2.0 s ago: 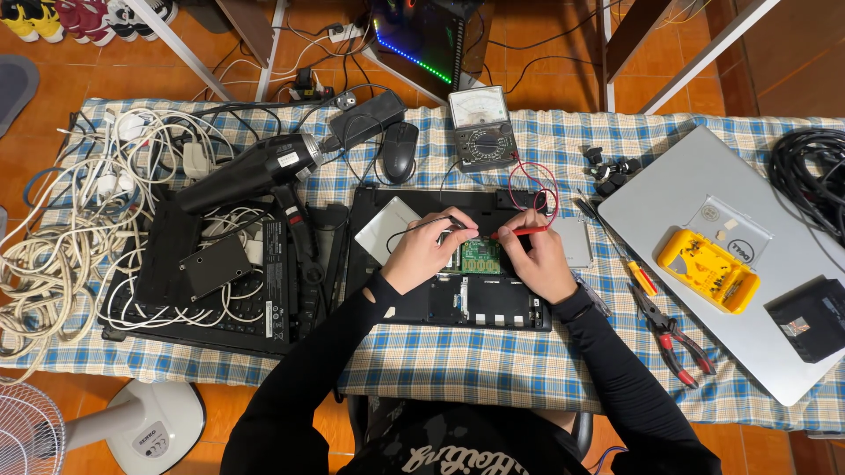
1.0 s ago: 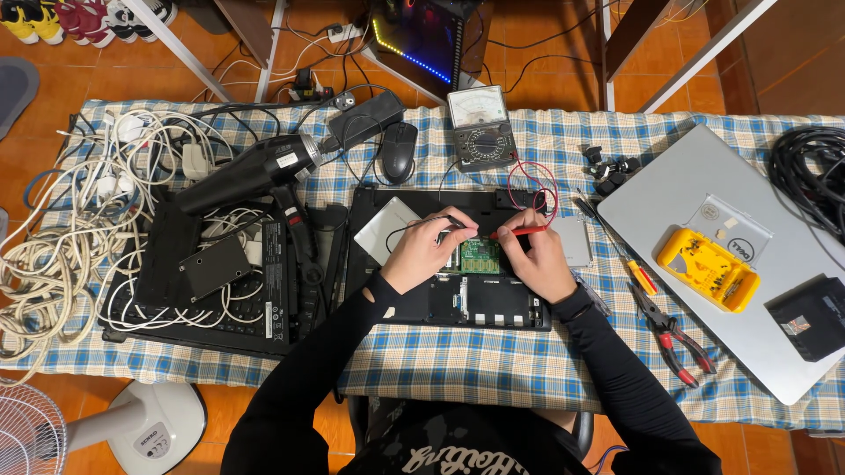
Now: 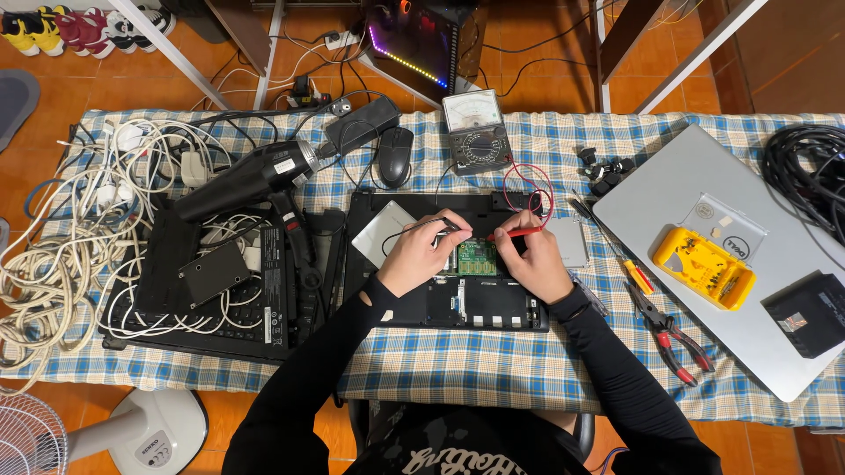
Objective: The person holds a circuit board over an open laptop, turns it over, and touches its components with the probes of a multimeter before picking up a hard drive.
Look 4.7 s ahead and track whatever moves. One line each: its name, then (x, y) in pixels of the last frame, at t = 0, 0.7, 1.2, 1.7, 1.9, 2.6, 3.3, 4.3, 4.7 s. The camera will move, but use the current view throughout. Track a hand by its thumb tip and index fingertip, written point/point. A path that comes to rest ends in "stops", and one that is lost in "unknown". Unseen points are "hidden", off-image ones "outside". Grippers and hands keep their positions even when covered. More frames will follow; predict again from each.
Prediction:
red multimeter probe: (520, 232) (521, 232) (520, 233) (520, 232) (520, 232) (521, 231) (517, 231) (451, 252) (390, 259)
black multimeter probe: (453, 227) (452, 227) (454, 229) (453, 228) (453, 228) (449, 227) (452, 226) (379, 251) (322, 261)
left hand: (466, 234)/(463, 233) (467, 235)/(463, 234) (468, 236)/(466, 235) (468, 236)/(465, 235) (466, 236)/(464, 235) (463, 233)/(458, 236) (466, 234)/(465, 235) (401, 259)/(400, 254) (342, 268)/(341, 261)
right hand: (498, 234)/(504, 236) (499, 234)/(507, 236) (497, 235)/(504, 235) (498, 234)/(504, 235) (498, 233)/(504, 235) (500, 232)/(507, 234) (494, 233)/(505, 234) (431, 255)/(433, 252) (372, 262)/(375, 261)

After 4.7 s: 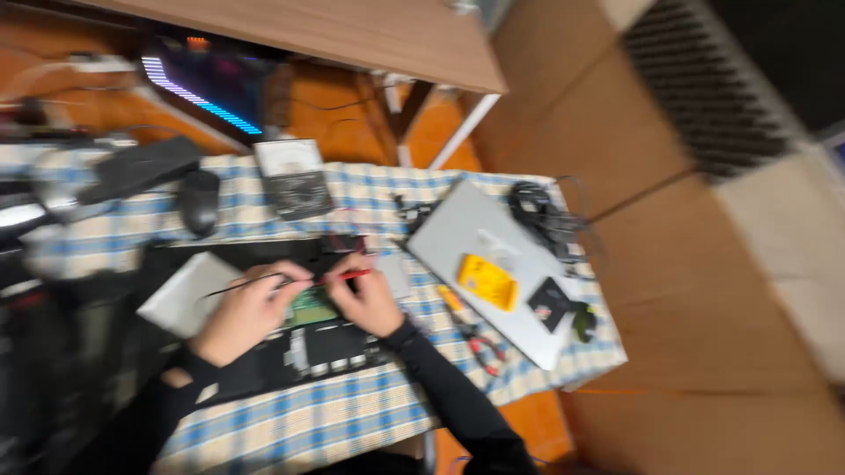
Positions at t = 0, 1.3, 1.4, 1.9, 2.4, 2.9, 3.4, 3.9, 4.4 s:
red multimeter probe: (351, 274) (470, 243) (469, 243) (466, 243) (465, 242) (454, 253) (509, 250) stops
black multimeter probe: (284, 278) (414, 243) (415, 244) (411, 244) (414, 245) (402, 240) (461, 253) (458, 259) (464, 253)
left hand: (304, 284)/(302, 278) (425, 250)/(427, 248) (424, 252)/(428, 249) (424, 250)/(423, 244) (425, 251)/(425, 245) (418, 251)/(418, 246) (474, 256)/(472, 253) (469, 261)/(470, 257) (469, 256)/(475, 252)
right hand: (334, 278)/(337, 277) (449, 242)/(456, 243) (449, 243)/(455, 244) (445, 245)/(454, 245) (447, 244)/(455, 243) (435, 250)/(439, 250) (491, 250)/(498, 249) (492, 256)/(495, 257) (493, 247)/(499, 247)

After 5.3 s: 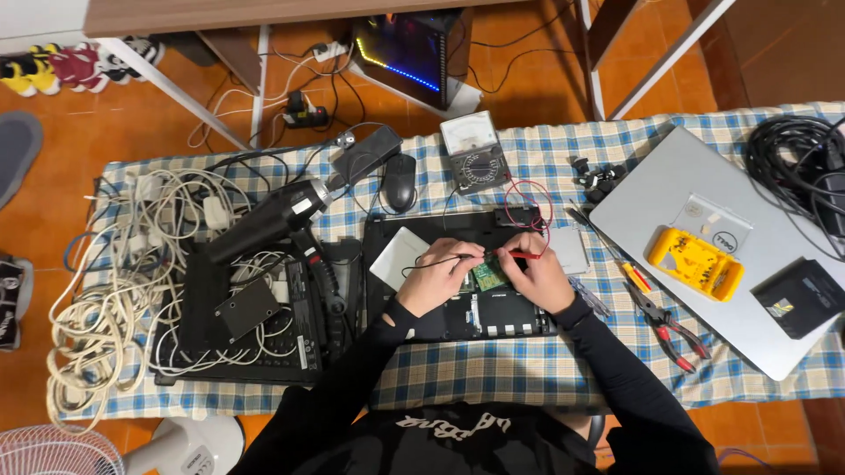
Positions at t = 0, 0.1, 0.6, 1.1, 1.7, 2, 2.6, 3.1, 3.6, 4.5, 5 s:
small green circuit board: (487, 274) (487, 274) (487, 274) (487, 274) (487, 274) (487, 274) (487, 274) (487, 274) (487, 274) (457, 268) (513, 258)
red multimeter probe: (522, 255) (522, 255) (525, 241) (518, 229) (545, 203) (573, 179) (513, 187) (525, 195) stops
black multimeter probe: (465, 256) (465, 256) (464, 248) (460, 241) (515, 198) (445, 176) (427, 196) stops
left hand: (477, 263)/(478, 256) (476, 262)/(478, 256) (476, 257)/(477, 253) (476, 252)/(471, 215) (506, 222)/(512, 202) (436, 192)/(444, 175) (427, 208)/(426, 191) (464, 305)/(458, 281) (479, 308)/(456, 254) (455, 292)/(444, 250) (511, 284)/(493, 239)
right hand: (501, 255)/(508, 254) (501, 254)/(508, 253) (506, 244)/(510, 243) (517, 245)/(511, 235) (553, 223)/(542, 205) (565, 204)/(558, 188) (518, 206)/(516, 197) (510, 231)/(507, 214) (495, 264)/(489, 248) (485, 263)/(483, 242) (529, 257)/(531, 255)

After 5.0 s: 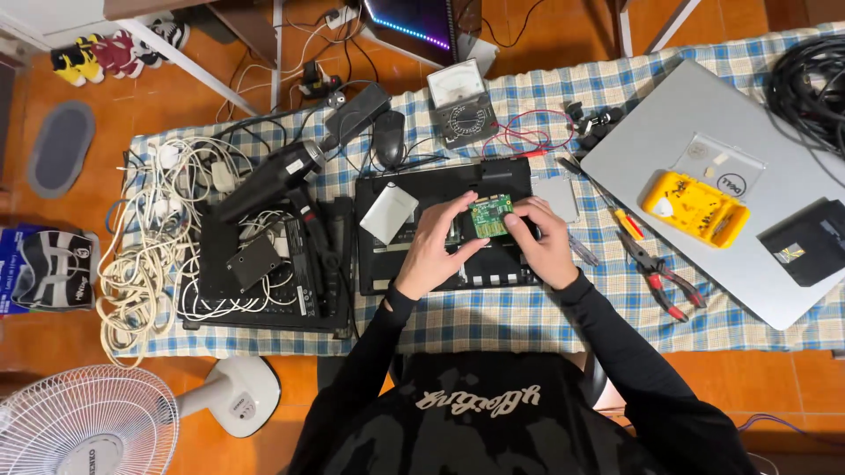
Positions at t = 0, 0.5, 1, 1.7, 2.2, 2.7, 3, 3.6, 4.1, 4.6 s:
small green circuit board: (491, 216) (441, 234) (442, 239) (450, 229) (448, 226) (458, 216) (472, 198) (498, 185) (497, 194) (495, 199)
left hand: (485, 243)/(471, 193) (440, 245)/(422, 208) (455, 254)/(433, 227) (480, 261)/(440, 233) (482, 276)/(446, 242) (480, 277)/(452, 241) (483, 255)/(461, 208) (484, 224)/(478, 182) (477, 222)/(476, 186) (480, 224)/(481, 190)
right hand: (508, 218)/(510, 217) (470, 236)/(465, 232) (487, 240)/(476, 235) (503, 234)/(488, 227) (492, 234)/(479, 227) (493, 230)/(480, 222) (497, 228)/(487, 214) (508, 215)/(492, 219) (508, 220)/(496, 219) (510, 221)/(497, 224)

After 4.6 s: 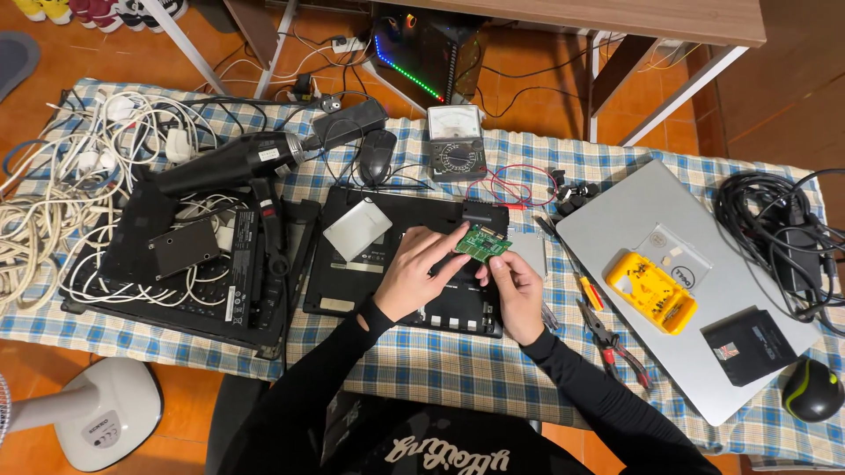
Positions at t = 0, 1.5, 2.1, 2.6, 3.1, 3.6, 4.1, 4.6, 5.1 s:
small green circuit board: (482, 243) (470, 244) (470, 246) (470, 246) (470, 245) (470, 246) (469, 245) (470, 245) (456, 247)
left hand: (466, 260)/(468, 225) (469, 270)/(455, 224) (469, 270)/(456, 225) (469, 270)/(457, 223) (469, 269)/(457, 226) (469, 270)/(457, 227) (468, 270)/(457, 227) (467, 269)/(455, 223) (457, 264)/(443, 221)

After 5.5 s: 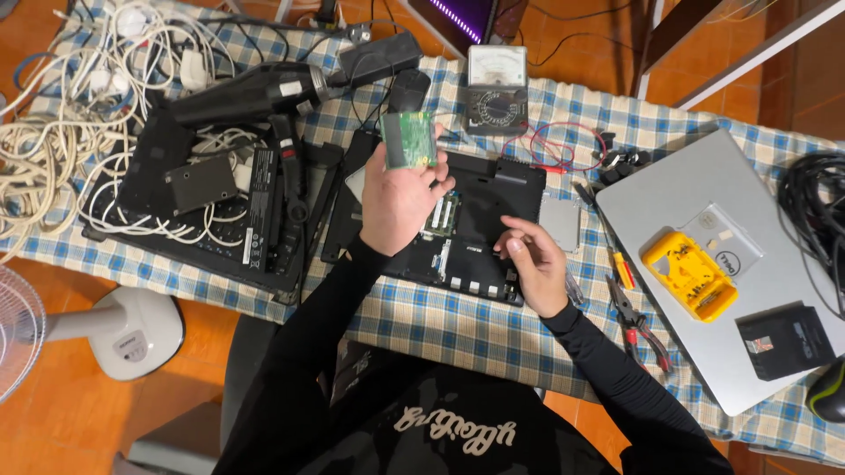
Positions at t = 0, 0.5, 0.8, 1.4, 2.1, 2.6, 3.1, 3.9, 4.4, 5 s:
small green circuit board: (409, 139) (494, 207) (497, 212) (504, 214) (505, 216) (507, 216) (502, 215) (467, 185) (488, 204) (499, 213)
left hand: (385, 144)/(440, 130) (490, 236)/(496, 183) (495, 240)/(499, 179) (485, 228)/(496, 223) (489, 229)/(500, 223) (488, 229)/(492, 225) (487, 219)/(485, 202) (439, 178)/(483, 179) (488, 227)/(492, 186) (490, 223)/(499, 196)
right hand: (512, 242)/(504, 221) (525, 235)/(511, 220) (516, 231)/(511, 228) (519, 230)/(512, 229) (518, 232)/(513, 232) (518, 233)/(513, 232) (510, 244)/(509, 232) (499, 249)/(503, 228) (515, 240)/(505, 219) (524, 228)/(512, 226)

